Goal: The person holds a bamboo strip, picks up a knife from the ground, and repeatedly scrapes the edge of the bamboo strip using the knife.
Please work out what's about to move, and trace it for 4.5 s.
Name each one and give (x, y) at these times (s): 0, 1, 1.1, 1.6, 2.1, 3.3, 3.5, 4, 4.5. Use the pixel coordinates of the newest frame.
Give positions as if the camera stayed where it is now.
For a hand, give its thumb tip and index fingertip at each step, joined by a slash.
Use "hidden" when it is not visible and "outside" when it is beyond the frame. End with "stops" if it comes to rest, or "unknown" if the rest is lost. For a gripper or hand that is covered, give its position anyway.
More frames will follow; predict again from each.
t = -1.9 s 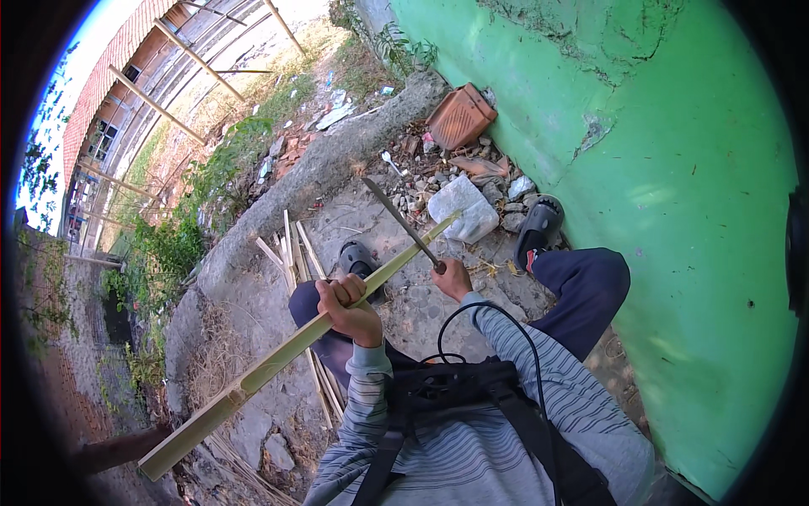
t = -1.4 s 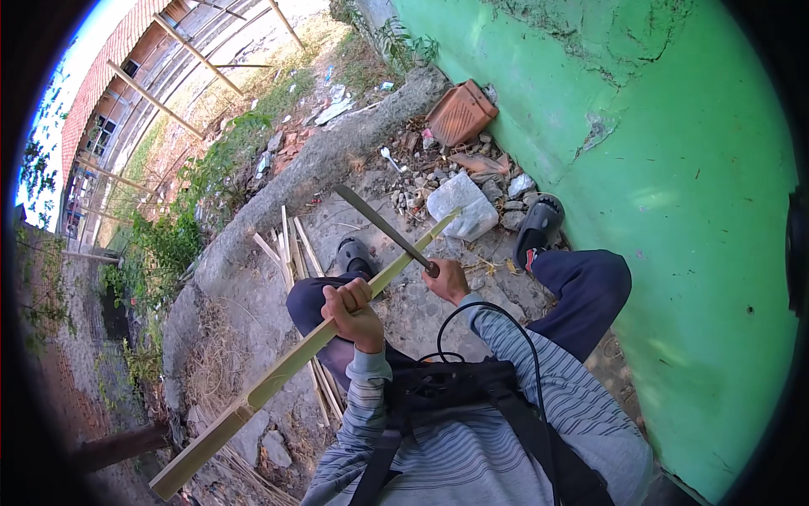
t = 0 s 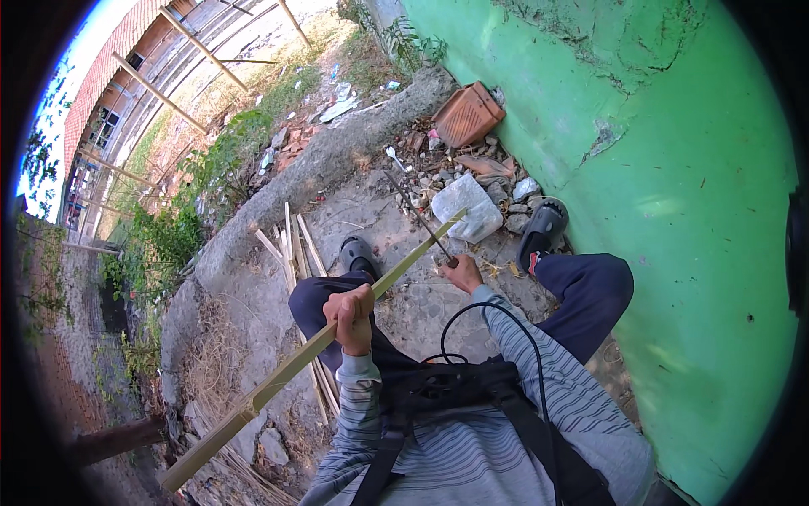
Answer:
tapered bamboo strip: hidden (306, 353) (313, 345) (296, 340) (292, 327) (275, 274) (281, 260) (275, 276) (276, 267)
long knife with dark handle: (423, 223) (392, 236) (435, 222) (398, 237) (421, 224) (461, 227) (471, 223) (462, 224) (436, 219)
right hand: (440, 266)/(448, 268) (432, 271)/(442, 271) (448, 265)/(457, 266) (439, 267)/(445, 266) (449, 263)/(453, 261) (455, 256)/(461, 261) (456, 251)/(462, 257) (469, 261)/(478, 266) (451, 259)/(459, 262)

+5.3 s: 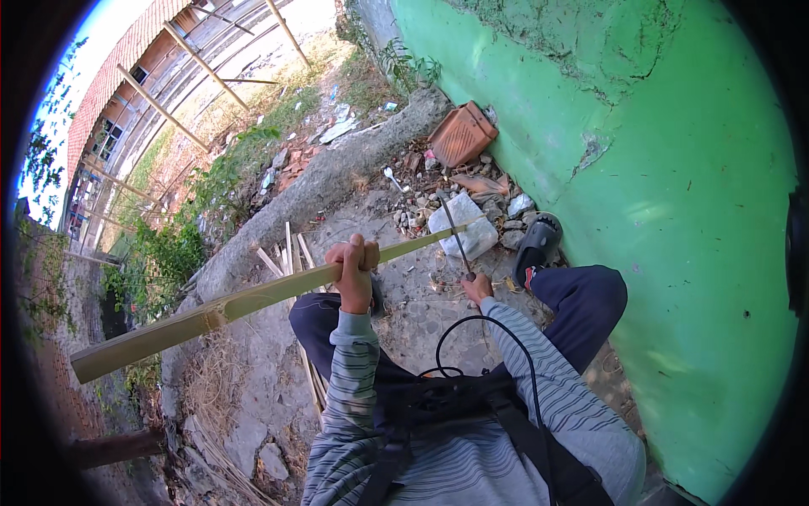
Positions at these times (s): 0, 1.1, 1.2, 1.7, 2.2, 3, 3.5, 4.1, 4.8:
tapered bamboo strip: (278, 290) (274, 292) (278, 286) (286, 276) (281, 299) (276, 309) (277, 318) stops
long knife with dark handle: (458, 240) (445, 241) (461, 245) (480, 259) (468, 254) (447, 256) (460, 261) (479, 265) (476, 265)
left hand: (354, 235)/(351, 269) (347, 236)/(344, 270) (352, 231)/(350, 266) (353, 230)/(351, 264) (331, 249)/(334, 281) (299, 266)/(310, 290) (314, 268)/(321, 294) (325, 260)/(332, 288) (324, 264)/(330, 292)
right hand: (460, 281)/(467, 287) (464, 282)/(470, 283) (474, 283)/(480, 285) (464, 288)/(467, 292) (474, 288)/(481, 290) (466, 294)/(473, 293) (468, 298)/(474, 299) (474, 296)/(474, 300) (476, 299)/(480, 303)

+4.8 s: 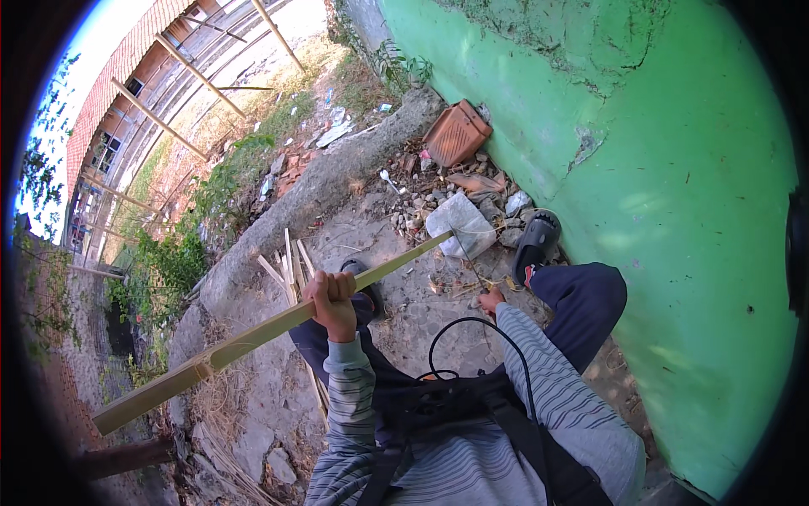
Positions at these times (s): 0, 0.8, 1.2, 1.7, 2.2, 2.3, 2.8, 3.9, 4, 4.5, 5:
tapered bamboo strip: (276, 326) (263, 363) (256, 374) (250, 392) (286, 340) (288, 338) (291, 351) (298, 359) (296, 356) stops
long knife with dark handle: (473, 266) (487, 247) (469, 277) (442, 274) (471, 246) (465, 246) (399, 257) (422, 244) stops
left hand: (314, 274)/(322, 301) (264, 324)/(287, 345) (253, 337)/(278, 357) (237, 356)/(265, 376) (286, 308)/(309, 322) (292, 305)/(314, 319) (310, 319)/(328, 323) (313, 304)/(339, 328) (313, 304)/(338, 328) (306, 306)/(330, 328) (310, 300)/(335, 325)
right hand: (474, 300)/(479, 303) (486, 279)/(492, 283) (475, 309)/(483, 311) (471, 305)/(483, 302) (474, 285)/(481, 292) (468, 284)/(475, 291) (422, 305)/(433, 303) (434, 291)/(442, 297) stops

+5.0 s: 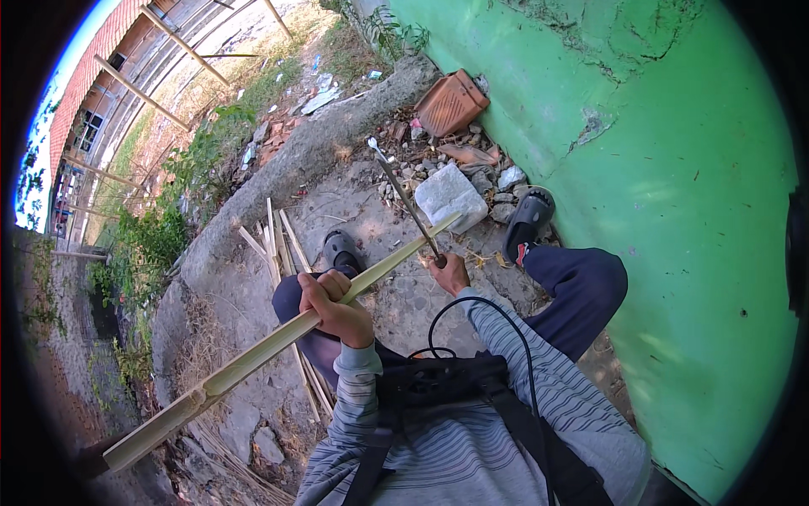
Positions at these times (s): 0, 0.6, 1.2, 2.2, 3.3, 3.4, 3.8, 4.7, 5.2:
tapered bamboo strip: (284, 336) (281, 328) (282, 337) (280, 337) (276, 320) (273, 322) (273, 324) (246, 226) (245, 207)
long knife with dark handle: (413, 215) (426, 216) (386, 225) (410, 217) (434, 219) (416, 223) (435, 223) (424, 213) (450, 228)
left hand: (301, 278)/(328, 305) (298, 272)/(325, 300) (298, 280)/(322, 308) (301, 277)/(324, 303) (291, 269)/(313, 292) (288, 270)/(310, 294) (289, 269)/(313, 295) (292, 179)/(313, 218) (305, 165)/(327, 202)
right hand: (430, 262)/(437, 266) (442, 262)/(448, 264) (418, 267)/(425, 267) (429, 265)/(436, 266) (444, 263)/(449, 266) (436, 266)/(442, 267) (450, 263)/(456, 266) (434, 257)/(444, 263) (443, 259)/(447, 266)

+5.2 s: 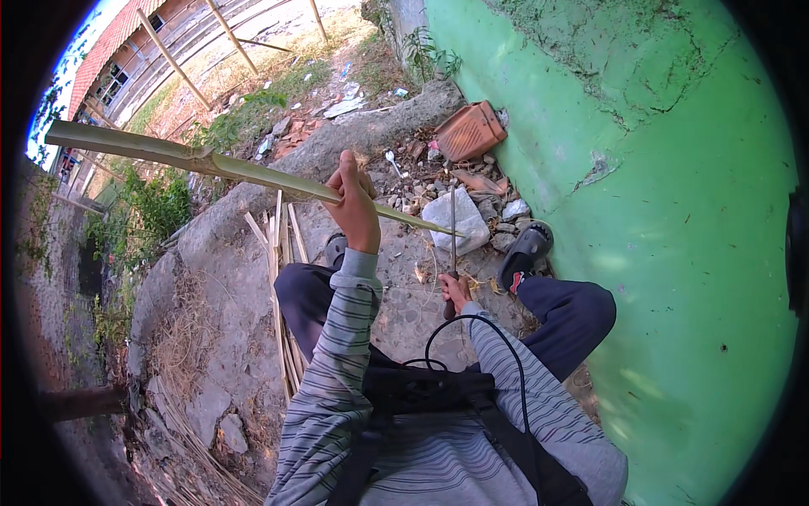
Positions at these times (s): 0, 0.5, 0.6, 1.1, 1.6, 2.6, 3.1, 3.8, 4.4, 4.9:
tapered bamboo strip: (278, 181) (280, 154) (278, 163) (276, 165) (268, 168) (266, 186) (272, 170) (273, 178) (277, 185) (264, 182)
long knife with dark handle: (453, 247) (459, 246) (461, 250) (448, 249) (460, 261) (453, 247) (457, 253) (462, 259) (461, 261) (447, 253)
left hand: (343, 154)/(355, 193) (361, 151)/(376, 182) (359, 154)/(373, 185) (346, 154)/(361, 187) (345, 156)/(358, 189) (345, 159)/(352, 200) (359, 154)/(364, 193) (354, 156)/(361, 196) (346, 158)/(353, 195) (346, 159)/(353, 195)
right hand: (441, 275)/(444, 282) (445, 285)/(451, 288) (447, 289)/(454, 290) (435, 280)/(440, 284) (446, 283)/(452, 291) (444, 283)/(452, 288) (440, 274)/(447, 282) (446, 291)/(451, 293) (452, 298)/(457, 301) (441, 289)/(448, 292)

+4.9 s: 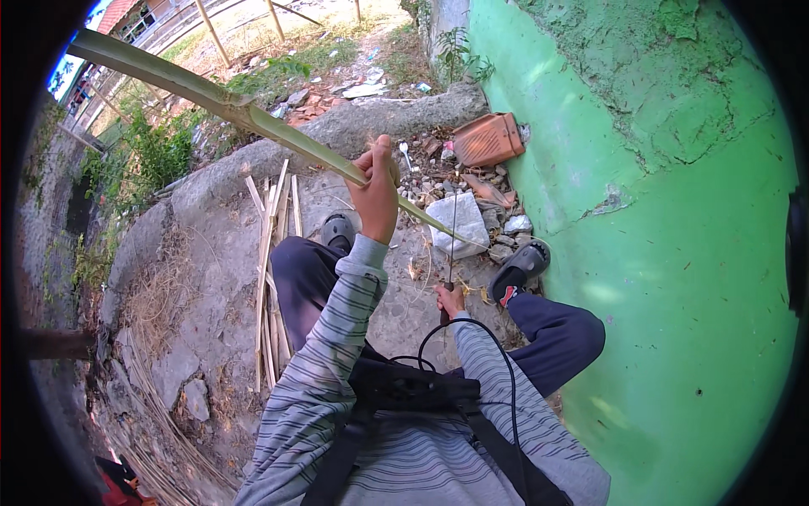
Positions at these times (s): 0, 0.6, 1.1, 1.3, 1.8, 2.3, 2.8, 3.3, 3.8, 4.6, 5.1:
tapered bamboo strip: (296, 140) (286, 134) (295, 145) (299, 143) (269, 215) (271, 256) (275, 270) (278, 266) (281, 264) (276, 277) (274, 273)
long knife with dark handle: (451, 253) (461, 265) (467, 283) (465, 274) (442, 227) (432, 234) (427, 232) (414, 229) (416, 229) (407, 225) (405, 224)
left hand: (388, 136)/(387, 175) (387, 142)/(391, 176) (386, 140)/(380, 180) (383, 136)/(377, 176) (341, 185)/(352, 222) (315, 217)/(331, 251) (322, 228)/(332, 260) (313, 224)/(325, 259) (317, 224)/(325, 259) (325, 233)/(329, 264) (323, 231)/(327, 261)
right hand: (437, 287)/(444, 291) (443, 294)/(447, 301) (448, 307)/(454, 312) (445, 296)/(449, 301) (431, 268)/(437, 277) (419, 280)/(429, 288) (422, 281)/(428, 290) (418, 278)/(425, 285) stops

